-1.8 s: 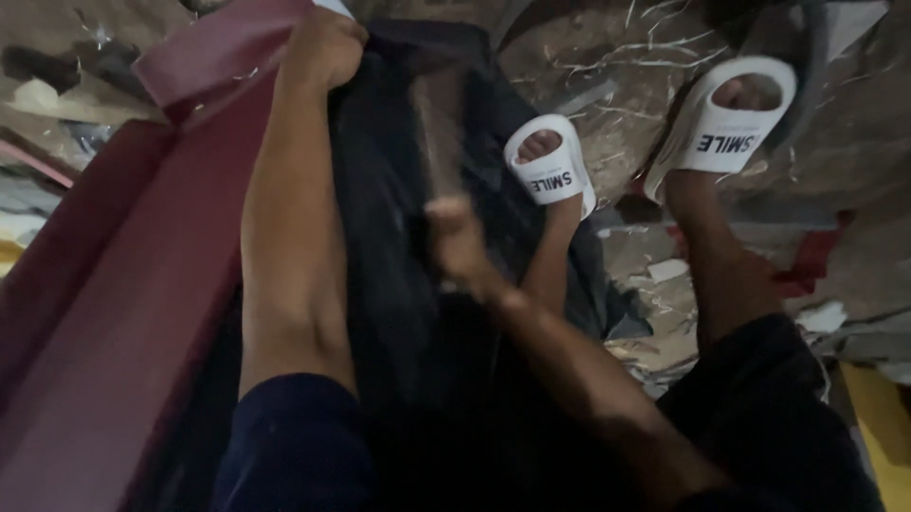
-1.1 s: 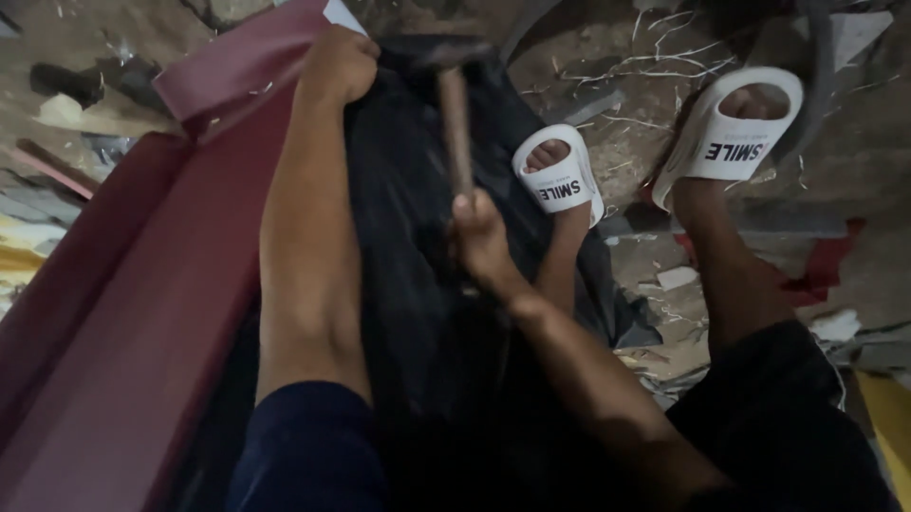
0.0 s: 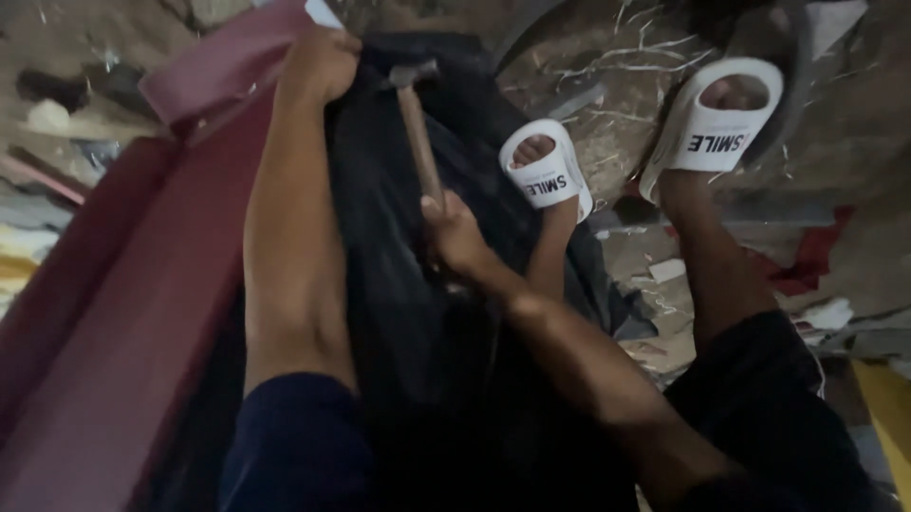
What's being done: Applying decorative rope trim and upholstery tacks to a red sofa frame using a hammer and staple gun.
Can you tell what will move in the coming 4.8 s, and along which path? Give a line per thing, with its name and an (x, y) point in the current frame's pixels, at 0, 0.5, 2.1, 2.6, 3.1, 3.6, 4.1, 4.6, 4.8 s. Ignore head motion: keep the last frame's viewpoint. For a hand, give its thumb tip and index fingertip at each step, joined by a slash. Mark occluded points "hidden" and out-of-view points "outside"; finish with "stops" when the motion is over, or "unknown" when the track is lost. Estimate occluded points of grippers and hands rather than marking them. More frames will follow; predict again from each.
wooden-handled hammer: (426, 168) (506, 167) hidden hidden outside outside outside outside outside
left hand: (348, 59)/(361, 45) (384, 100)/(376, 75) outside outside outside outside outside outside outside
right hand: (427, 195)/(429, 209) (492, 186)/(490, 202) unknown

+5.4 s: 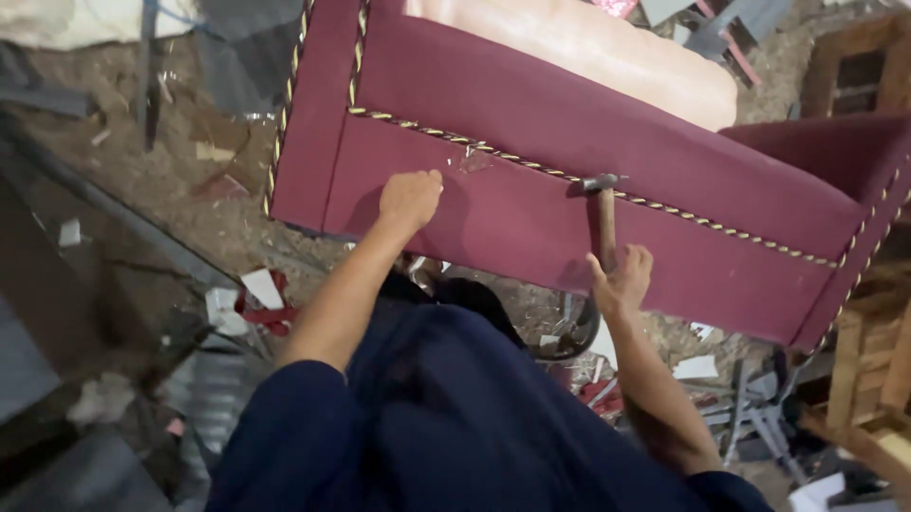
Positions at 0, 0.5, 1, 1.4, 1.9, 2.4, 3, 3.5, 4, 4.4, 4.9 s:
wooden-handled hammer: (606, 239) (596, 220) (596, 220) (596, 220) (596, 220) (613, 239) (617, 243) (607, 233) (549, 226) (310, 92) (322, 74)
bunch of metal nails: (405, 191) (395, 225) (427, 198) (400, 206) (405, 200) hidden hidden hidden hidden hidden (11, 60)
left hand: (439, 186)/(428, 185) (390, 200)/(401, 205) (416, 174)/(440, 175) (392, 182)/(405, 193) (386, 178)/(410, 183) (323, 266)/(334, 284) (293, 343)/(297, 356) (276, 354)/(276, 364) (149, 245)/(156, 249) outside (18, 37)/(45, 51)
right hand: (590, 256)/(620, 246) (481, 169)/(468, 150) (439, 196)/(441, 186) (460, 141)/(465, 129) (418, 211)/(422, 196) (593, 267)/(618, 265) (602, 261)/(620, 267) (598, 252)/(618, 258) (532, 235)/(527, 262) (342, 118)/(350, 141) (333, 118)/(357, 152)

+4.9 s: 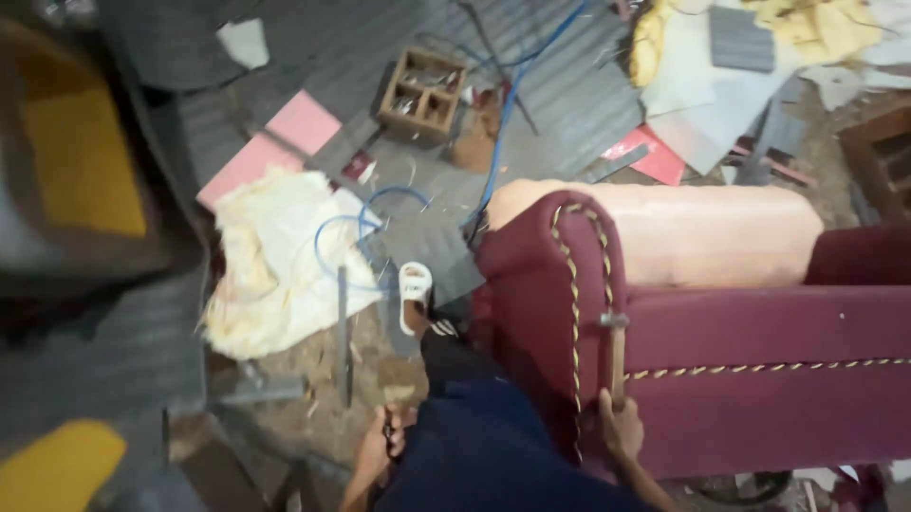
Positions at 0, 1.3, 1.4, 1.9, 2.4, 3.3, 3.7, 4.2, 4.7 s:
wooden-handled hammer: (616, 377) outside outside outside outside outside outside outside outside
bunch of metal nails: (389, 431) hidden hidden outside outside outside outside outside outside
left hand: (379, 408)/(395, 410) (438, 7)/(445, 13) outside outside outside outside outside outside outside
right hand: (606, 393)/(620, 408) (602, 7)/(602, 29) outside/(605, 14) outside outside outside outside outside outside

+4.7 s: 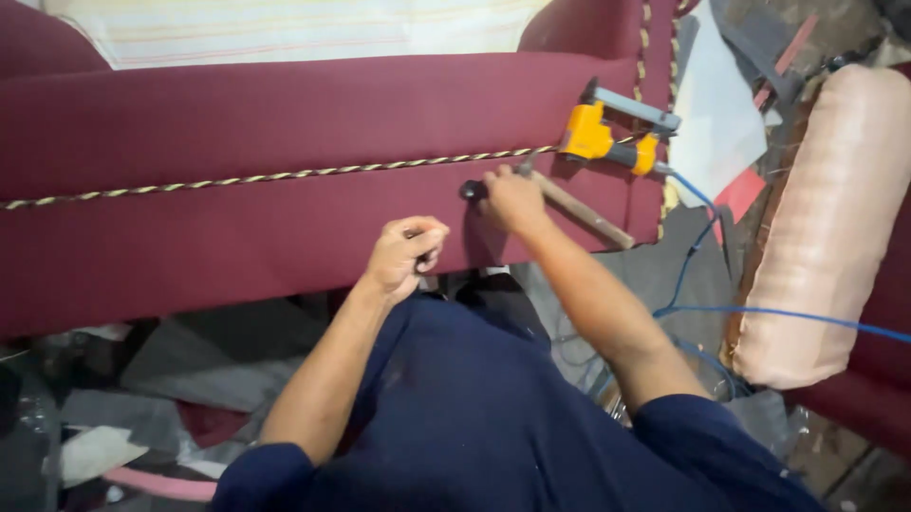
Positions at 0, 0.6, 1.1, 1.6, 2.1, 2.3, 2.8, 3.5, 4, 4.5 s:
wooden-handled hammer: (572, 206) (572, 206) (572, 206) (572, 206) (528, 256) (502, 342) (511, 298) (539, 296) (536, 303) (538, 267)
bunch of metal nails: (421, 259) (445, 216) (527, 262) (496, 250) (557, 219) hidden hidden hidden hidden hidden
round black plastic sofa foot: (500, 205) (516, 220) (566, 273) (533, 257) (573, 245) hidden hidden hidden hidden (608, 259)
left hand: (436, 233)/(440, 233) (480, 212)/(482, 208) (564, 265)/(566, 261) (529, 253)/(534, 240) (569, 241)/(576, 236) (641, 282)/(647, 278) (613, 267)/(611, 260) (605, 264)/(604, 256) (605, 264)/(604, 257) (653, 262)/(652, 267)
right hand: (482, 202)/(490, 181) (534, 208)/(515, 219) (584, 261)/(569, 262) (561, 250)/(561, 234) (539, 296)/(550, 293) (491, 347)/(500, 351) (506, 311)/(509, 309) (544, 316)/(527, 296) (531, 311)/(524, 298) (530, 300)/(519, 293)

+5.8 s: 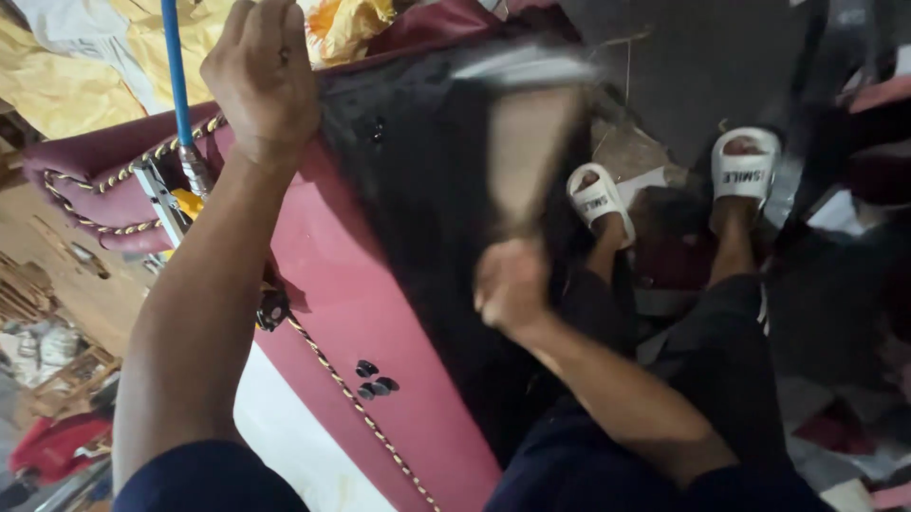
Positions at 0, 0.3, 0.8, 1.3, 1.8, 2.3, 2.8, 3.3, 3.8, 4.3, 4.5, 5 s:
wooden-handled hammer: (521, 178) (528, 172) (477, 198) (468, 198) (451, 190) (489, 179) (476, 194) (480, 318) (311, 338) (289, 367) stops
bunch of metal nails: hidden hidden hidden hidden hidden hidden hidden hidden (418, 504) (326, 459) stops
round black plastic sofa foot: (366, 370) (366, 370) (366, 370) (366, 370) (366, 370) (366, 370) (366, 370) (366, 370) (366, 370) (322, 421) (316, 429) (303, 449)
left hand: (286, 6)/(287, 16) (284, 12)/(288, 3) (288, 11)/(289, 6) (288, 4)/(285, 14) (287, 26)/(285, 36) (281, 15)/(282, 11) (307, 21)/(308, 19) (403, 384)/(419, 369) (391, 477)/(391, 461) (311, 463)/(314, 440) (287, 464)/(302, 425) (307, 458)/(309, 441)
right hand: (522, 243)/(496, 252) (509, 243)/(490, 237) (468, 264)/(477, 232) (477, 250)/(491, 227) (470, 254)/(490, 228) (475, 245)/(493, 223) (483, 252)/(495, 232) (521, 345)/(523, 300) (348, 338)/(321, 322) (306, 461)/(312, 439) (296, 469)/(313, 455) (301, 441)/(316, 443)

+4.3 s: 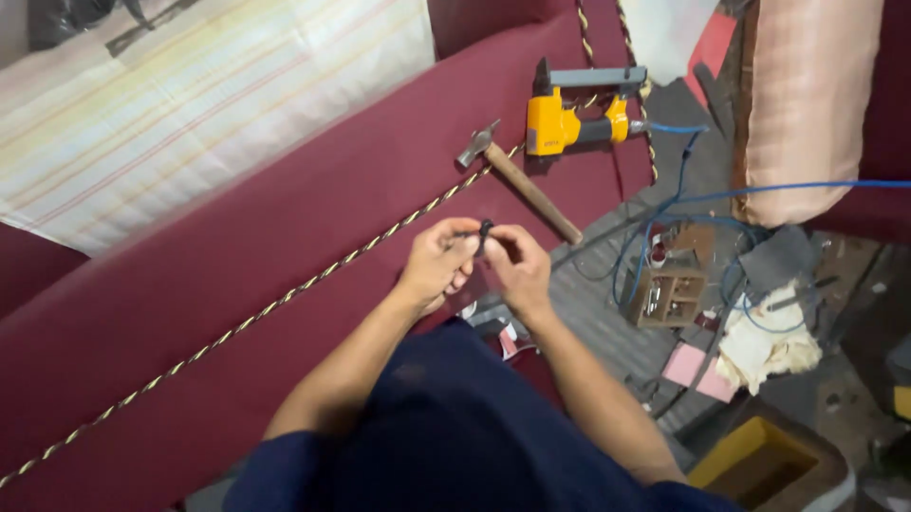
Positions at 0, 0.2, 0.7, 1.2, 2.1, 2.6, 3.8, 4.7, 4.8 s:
wooden-handled hammer: (527, 188) (527, 188) (527, 188) (527, 188) (527, 188) (527, 188) (544, 240) (517, 286) (501, 264)
bunch of metal nails: (450, 245) (448, 245) (442, 247) (398, 233) (461, 242) (462, 253) hidden hidden hidden
round black plastic sofa foot: (485, 229) (484, 229) (481, 231) (487, 235) (500, 243) (501, 249) (502, 271) hidden hidden
left hand: (474, 243)/(477, 232) (484, 230)/(491, 219) (464, 234)/(475, 229) (423, 217)/(432, 223) (493, 231)/(497, 237) (493, 240)/(501, 240) (504, 269)/(509, 256) (562, 211)/(558, 206) (545, 199)/(541, 194)
right hand: (486, 243)/(488, 234) (490, 242)/(478, 241) (497, 231)/(498, 243) (447, 249)/(450, 219) (524, 234)/(494, 234) (518, 239)/(488, 239) (538, 286)/(546, 274) (509, 290)/(504, 292) (496, 269)/(489, 273)

